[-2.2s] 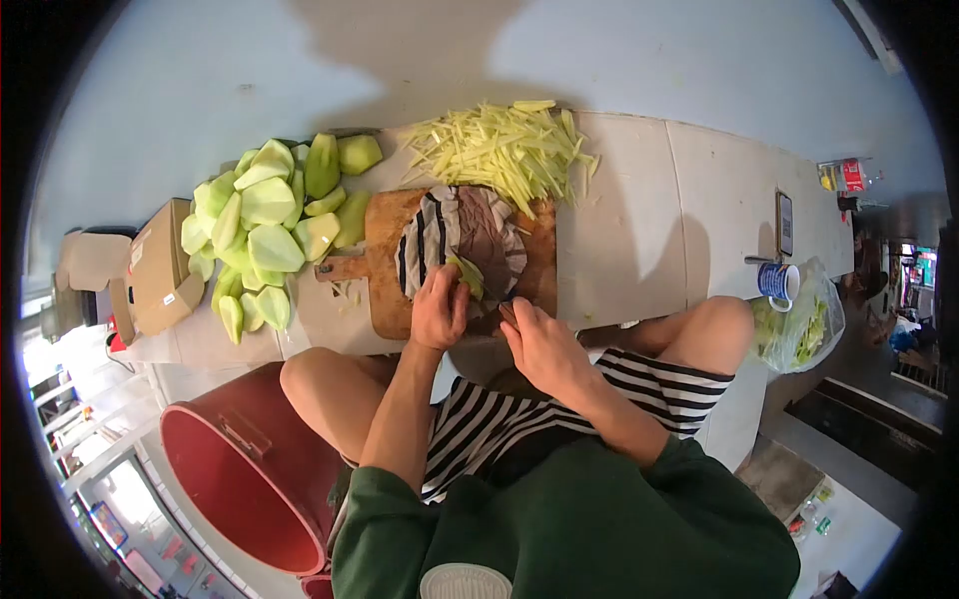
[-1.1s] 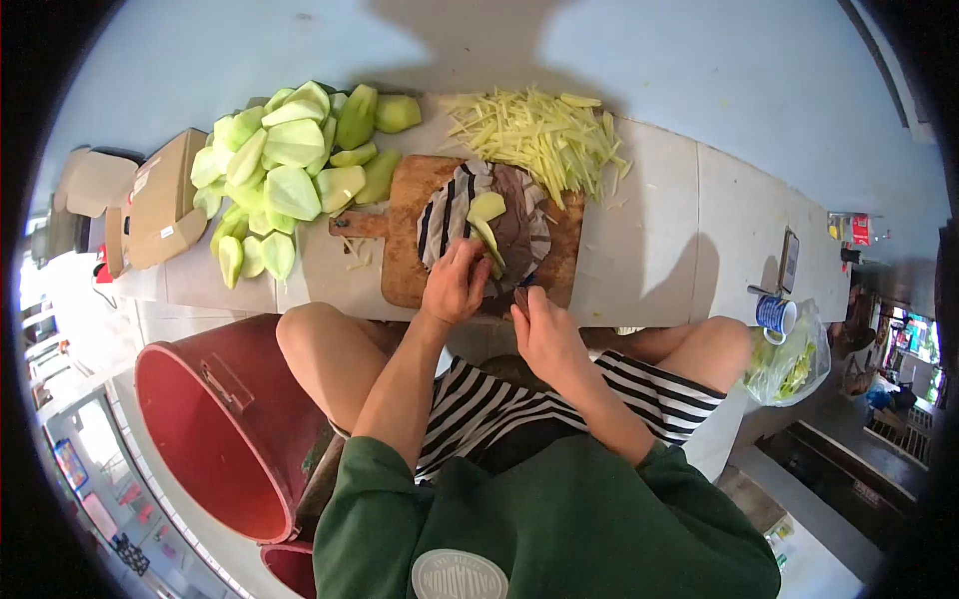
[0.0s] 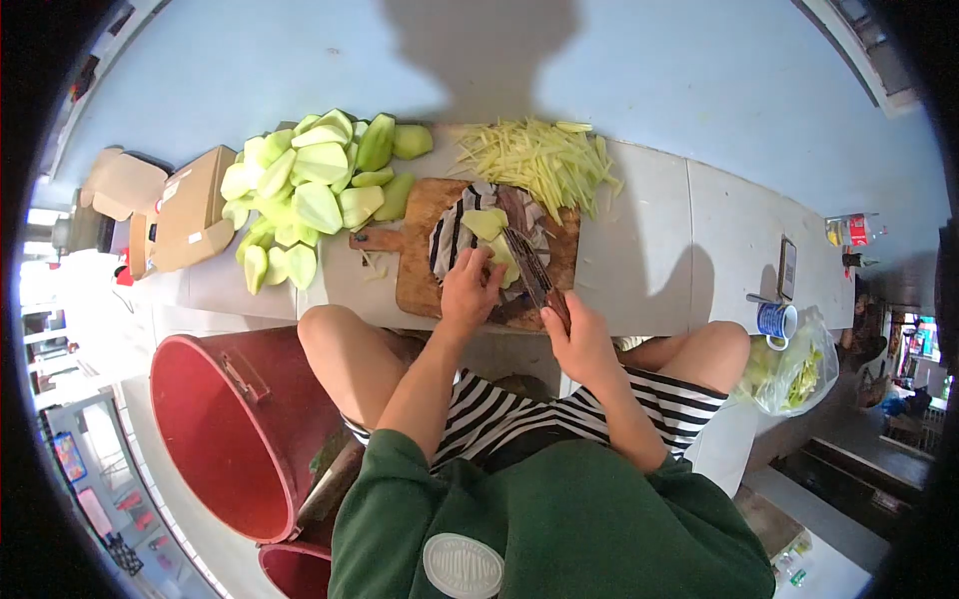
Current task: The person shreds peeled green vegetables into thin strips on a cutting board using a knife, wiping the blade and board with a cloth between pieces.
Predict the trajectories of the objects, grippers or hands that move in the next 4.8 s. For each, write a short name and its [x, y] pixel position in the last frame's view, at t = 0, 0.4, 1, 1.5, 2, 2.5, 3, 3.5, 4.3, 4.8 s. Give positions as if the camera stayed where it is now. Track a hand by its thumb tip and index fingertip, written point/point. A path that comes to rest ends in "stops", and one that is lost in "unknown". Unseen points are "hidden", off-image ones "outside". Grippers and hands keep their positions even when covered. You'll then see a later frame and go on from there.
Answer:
kitchen knife: [532, 273] [563, 264] [583, 269] [590, 273] [587, 274] [565, 277] [512, 274] [508, 264] [497, 259] [497, 264]
left hand: [502, 267]/[490, 256] [524, 283]/[512, 238] [528, 283]/[519, 246] [513, 267]/[504, 239] [518, 255]/[511, 229] [508, 269]/[513, 238] [471, 268]/[476, 253] [475, 273]/[486, 260] [477, 272]/[491, 258] [472, 277]/[483, 264]
right hand: [545, 310]/[560, 311] [561, 294]/[575, 285] [584, 312]/[596, 296] [592, 313]/[604, 299] [588, 312]/[599, 298] [571, 311]/[583, 301] [520, 299]/[535, 291] [522, 296]/[537, 286] [529, 302]/[533, 296] [525, 307]/[533, 302]

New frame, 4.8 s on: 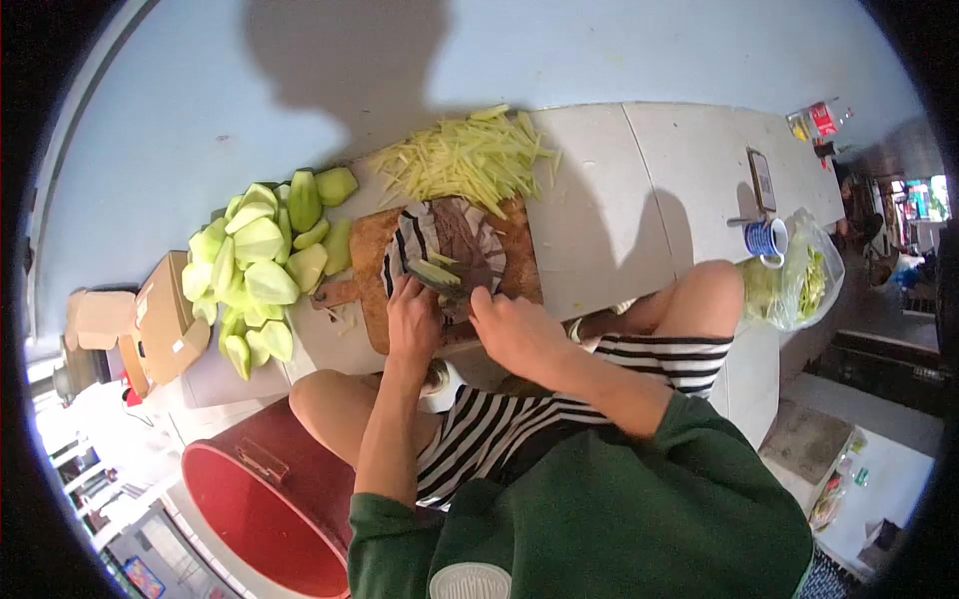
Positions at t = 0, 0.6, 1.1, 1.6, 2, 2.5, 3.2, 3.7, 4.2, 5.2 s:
kitchen knife: [447, 288] [441, 296] [444, 285] [449, 291] [446, 294] [447, 298] [444, 297] [446, 303] [453, 286] [485, 218]
striped cloth: [445, 249] [445, 249] [445, 249] [445, 249] [445, 249] [445, 249] [445, 249] [445, 249] [443, 254] [357, 251]
left hand: [432, 303]/[438, 287] [430, 298]/[433, 285] [434, 312]/[437, 297] [437, 308]/[438, 293] [437, 310]/[439, 293] [440, 313]/[440, 293] [438, 316]/[438, 297] [437, 318]/[436, 307] [406, 312]/[393, 312] [310, 258]/[315, 261]
right hand: [488, 322]/[495, 313] [470, 320]/[483, 307] [474, 324]/[489, 314] [475, 320]/[487, 308] [471, 321]/[485, 310] [470, 327]/[483, 312] [471, 328]/[486, 317] [468, 332]/[481, 319] [475, 322]/[492, 308] [503, 256]/[521, 245]

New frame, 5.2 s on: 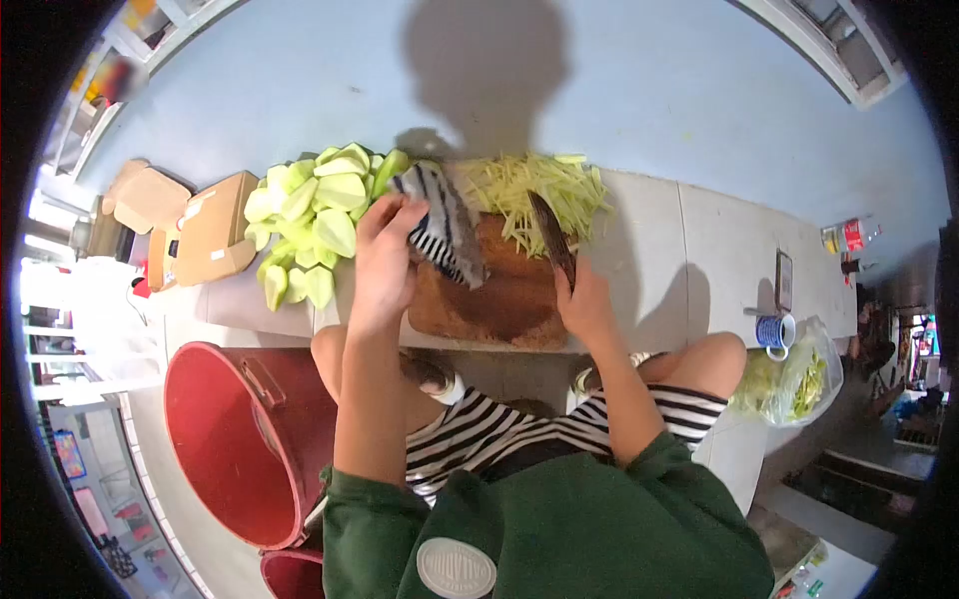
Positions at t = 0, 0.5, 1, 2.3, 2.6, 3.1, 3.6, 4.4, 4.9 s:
kitchen knife: [551, 235] [461, 263] [528, 163] [574, 231] [586, 204] [526, 273] [507, 294] [505, 289] [502, 286]
striped cloth: [441, 225] [396, 270] [483, 260] [489, 266] stops
peeled green vegetable wedge: [387, 206] [387, 206] [387, 206] [387, 206] [390, 203] [433, 212] [482, 274] stops
left hand: [418, 205]/[419, 209] [362, 253]/[362, 254] [432, 260]/[433, 258] [471, 203]/[479, 160] [395, 212]/[391, 207] [425, 217]/[426, 223] [487, 287]/[475, 274] stops
right hand: [557, 269]/[573, 266] [475, 287]/[488, 277] [552, 195]/[568, 195] [584, 281]/[597, 262] [581, 235]/[590, 230] [524, 290]/[539, 283] [511, 317]/[526, 314] [517, 333]/[536, 328] [517, 320]/[534, 319]

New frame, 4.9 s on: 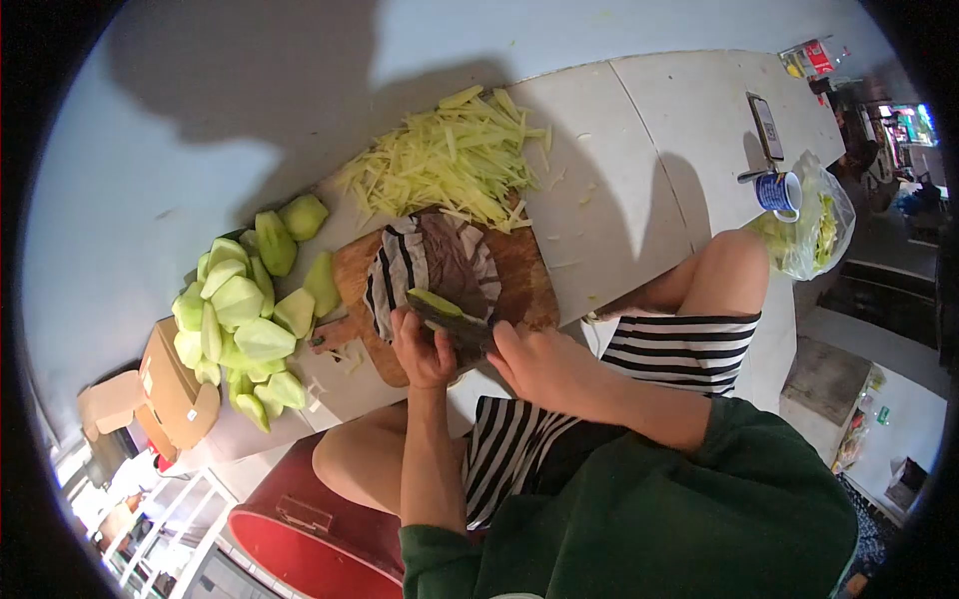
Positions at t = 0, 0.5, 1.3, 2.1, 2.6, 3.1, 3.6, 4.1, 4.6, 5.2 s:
kitchen knife: [454, 325] [452, 339] [454, 337] [446, 331] [452, 323] [451, 336] [440, 324] [442, 333] [438, 327] [437, 314]
right hand: [491, 359]/[511, 344] [495, 378]/[517, 361] [495, 376]/[517, 360] [486, 372]/[507, 357] [483, 350]/[502, 337] [492, 375]/[512, 359] [481, 361]/[480, 327] [488, 376]/[490, 344] [484, 370]/[491, 348] [472, 346]/[481, 323]

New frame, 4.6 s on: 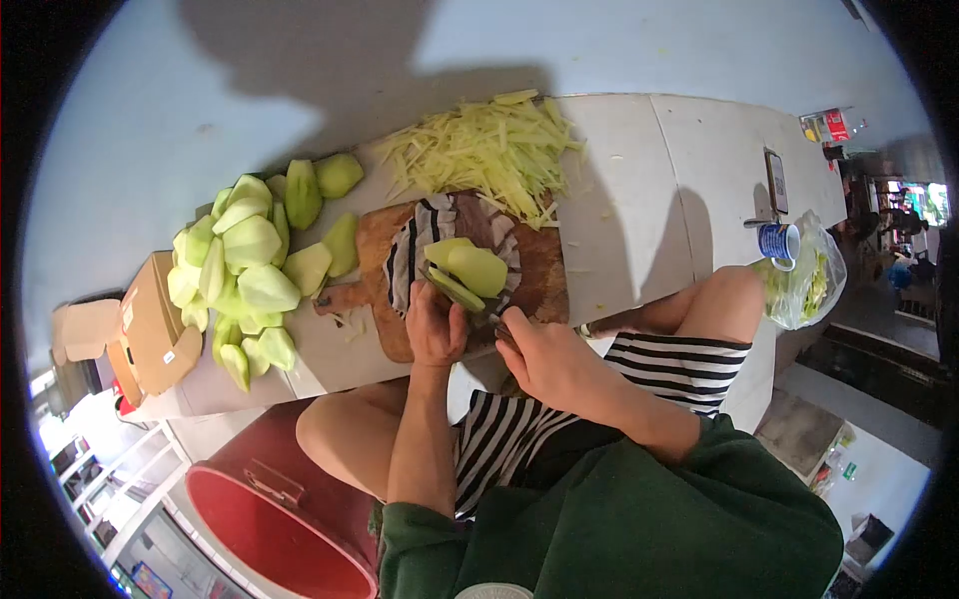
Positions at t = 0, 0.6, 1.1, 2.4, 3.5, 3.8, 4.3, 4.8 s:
kitchen knife: [466, 299] [460, 292] [506, 272] [577, 300] [515, 309] [505, 305] [489, 291] [476, 283]
peeled green vegetable wedge: [463, 277] [467, 272] [467, 269] [483, 282] [463, 292] stops
left hand: [459, 301]/[439, 275] [454, 293]/[441, 277] [466, 284]/[445, 274] [497, 281]/[484, 252] [458, 321]/[440, 300] [460, 320]/[450, 299] [467, 319]/[464, 302] [465, 315]/[463, 302]
right hand: [504, 349]/[514, 329] [488, 328]/[500, 307] [538, 315]/[553, 299] [593, 339]/[602, 327] [532, 329]/[548, 312] [529, 340]/[545, 326] [520, 326]/[537, 308] [512, 314]/[526, 293]

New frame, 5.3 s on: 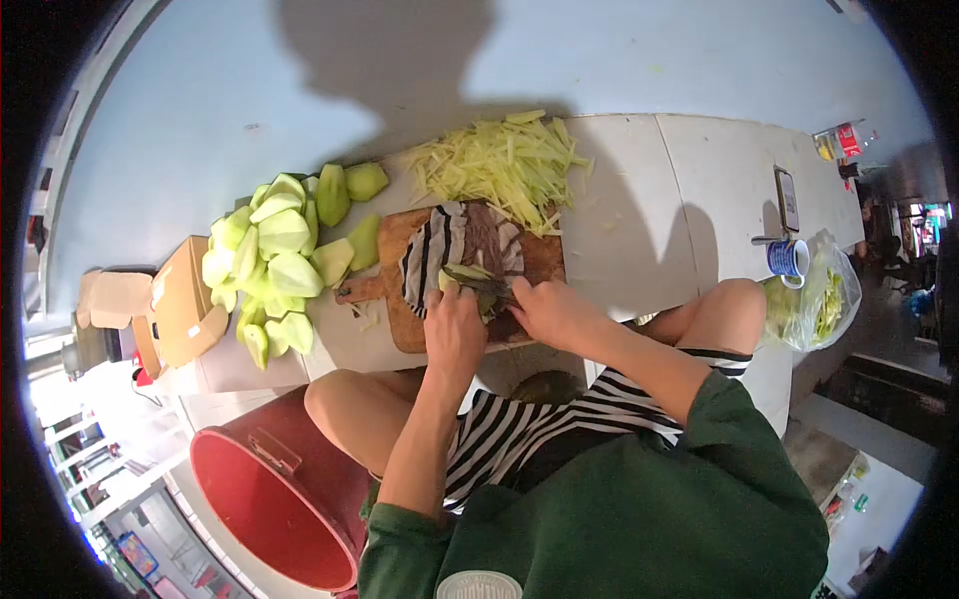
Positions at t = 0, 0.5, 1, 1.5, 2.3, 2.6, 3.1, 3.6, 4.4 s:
kitchen knife: [479, 285] [473, 295] [475, 300] [482, 299] [482, 308] [478, 307] stops
left hand: [468, 314]/[469, 298] [469, 311]/[470, 300] [467, 315]/[467, 303] [463, 309]/[462, 303] [464, 316]/[465, 310] [465, 319]/[466, 311] [464, 321]/[463, 310] [464, 325]/[464, 319] [467, 330]/[469, 311]
right hand: [509, 314]/[526, 300] [502, 323]/[519, 308] [500, 323]/[519, 309] [503, 318]/[520, 306] [499, 331]/[514, 317] [496, 328]/[512, 314] [495, 338]/[511, 325] [497, 327]/[514, 317] [497, 341]/[512, 329]

